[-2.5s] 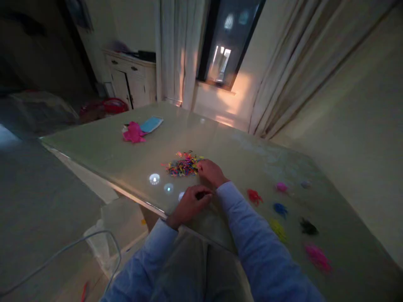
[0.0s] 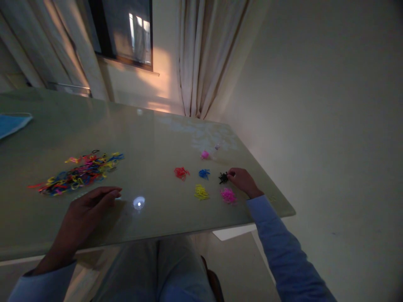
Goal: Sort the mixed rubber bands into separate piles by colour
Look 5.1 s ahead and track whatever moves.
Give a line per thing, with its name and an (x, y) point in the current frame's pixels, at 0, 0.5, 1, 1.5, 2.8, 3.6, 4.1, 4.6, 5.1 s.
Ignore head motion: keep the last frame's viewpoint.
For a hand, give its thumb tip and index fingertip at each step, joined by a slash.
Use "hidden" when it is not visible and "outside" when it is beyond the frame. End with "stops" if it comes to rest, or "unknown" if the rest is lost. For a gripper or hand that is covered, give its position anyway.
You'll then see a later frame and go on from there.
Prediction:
black rubber band: hidden hidden hidden hidden (169, 164) (223, 175) hidden hidden hidden
left hand: (117, 191)/(120, 193) (118, 190)/(120, 192) (113, 189)/(117, 190) (106, 172)/(110, 173) (166, 167)/(166, 170) (222, 174)/(220, 178) (201, 170)/(206, 172) (124, 193)/(132, 191) (117, 198)/(124, 196)
right hand: (229, 176)/(227, 178) (221, 177)/(218, 178) (153, 206)/(150, 207) stops

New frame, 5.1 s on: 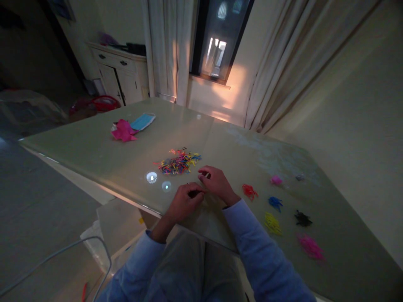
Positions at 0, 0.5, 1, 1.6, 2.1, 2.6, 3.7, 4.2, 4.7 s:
yellow rubber band: hidden (190, 169) (202, 165) (266, 204) (290, 228) (282, 232) hidden hidden hidden
left hand: (201, 194)/(206, 195) (201, 191)/(207, 191) (202, 189)/(206, 190) (203, 189)/(203, 188) (204, 190)/(201, 188) (203, 189)/(201, 187) (185, 177)/(187, 174) (185, 173)/(184, 177) (206, 176)/(204, 179)
right hand: (201, 176)/(197, 174) (192, 169)/(189, 172) (204, 164)/(203, 166) (273, 207)/(265, 206) (294, 229)/(290, 230) (288, 234)/(283, 231) (225, 217)/(221, 217) stops

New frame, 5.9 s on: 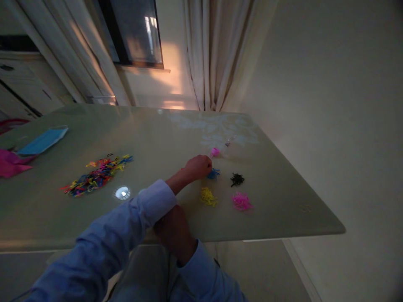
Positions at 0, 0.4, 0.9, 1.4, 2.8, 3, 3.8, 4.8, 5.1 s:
yellow rubber band: hidden hidden hidden hidden (107, 173) (95, 184) (215, 203) hidden hidden
left hand: (208, 168)/(209, 172) (208, 167)/(209, 171) (162, 174)/(167, 174) (114, 206)/(124, 204) (104, 205)/(116, 201) (104, 205)/(116, 201) stops
right hand: (151, 213)/(146, 205) (151, 216)/(145, 210) (150, 218)/(143, 217) (130, 191)/(130, 188) (101, 168)/(111, 173) (91, 180)/(106, 183) (219, 202)/(219, 206) (184, 219)/(183, 216) (152, 216)/(150, 214)

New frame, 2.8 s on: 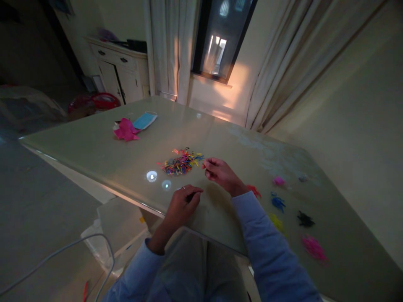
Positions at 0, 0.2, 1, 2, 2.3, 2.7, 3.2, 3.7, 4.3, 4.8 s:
yellow rubber band: (203, 167) (215, 177) (291, 236) hidden hidden hidden hidden hidden hidden hidden
yellow rubber band: hidden hidden hidden hidden hidden hidden hidden (210, 161) (254, 197) (286, 230)
left hand: (198, 192)/(204, 193) (198, 193)/(203, 192) (199, 193)/(198, 190) (199, 192)/(198, 189) (200, 191)/(201, 190) (196, 171)/(196, 167) (193, 162)/(196, 164) (212, 163)/(209, 162) (257, 195)/(252, 193) (280, 225)/(281, 230)
right hand: (203, 162)/(203, 167) (219, 175)/(218, 179) (298, 238)/(295, 242) (268, 239)/(263, 235) (231, 220)/(227, 217) (236, 221)/(232, 220) stops

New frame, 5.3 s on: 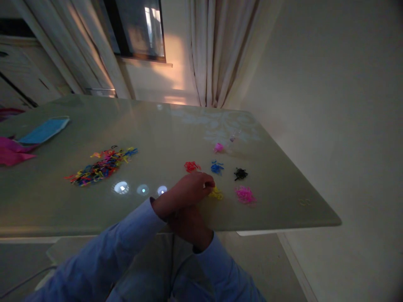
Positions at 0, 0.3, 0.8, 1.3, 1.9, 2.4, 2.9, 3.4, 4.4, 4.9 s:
pink rubber band: hidden hidden hidden hidden (132, 159) (136, 177) (213, 192) (254, 196) hidden hidden
left hand: (210, 187)/(213, 190) (174, 176)/(176, 178) (143, 189)/(150, 187) (148, 192)/(153, 192) (148, 190)/(153, 189) (146, 188)/(153, 186) (146, 186)/(150, 185) (147, 186)/(149, 185) (146, 185)/(151, 184) (136, 176)/(142, 173)
right hand: (165, 211)/(159, 198) (165, 209)/(160, 208) (155, 187)/(155, 179) (133, 160)/(130, 161) (134, 158)/(132, 162) (135, 175)/(146, 180) (213, 186)/(216, 192) (257, 196)/(255, 198) (172, 207)/(171, 208) (164, 197)/(165, 198)

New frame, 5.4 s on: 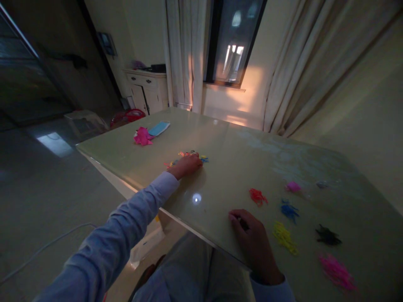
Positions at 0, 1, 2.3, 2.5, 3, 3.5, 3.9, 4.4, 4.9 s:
left hand: (198, 165)/(199, 169) (262, 196)/(257, 194) (290, 232)/(292, 232) (282, 211)/(280, 212) (211, 192)/(212, 194) (207, 188)/(209, 190) (205, 185)/(207, 187) stops
right hand: (232, 215)/(229, 216) (232, 219)/(229, 221) (226, 219)/(222, 203) (229, 218)/(227, 211) (234, 215)/(230, 217) (215, 176)/(213, 171) (211, 161)/(208, 161) stops

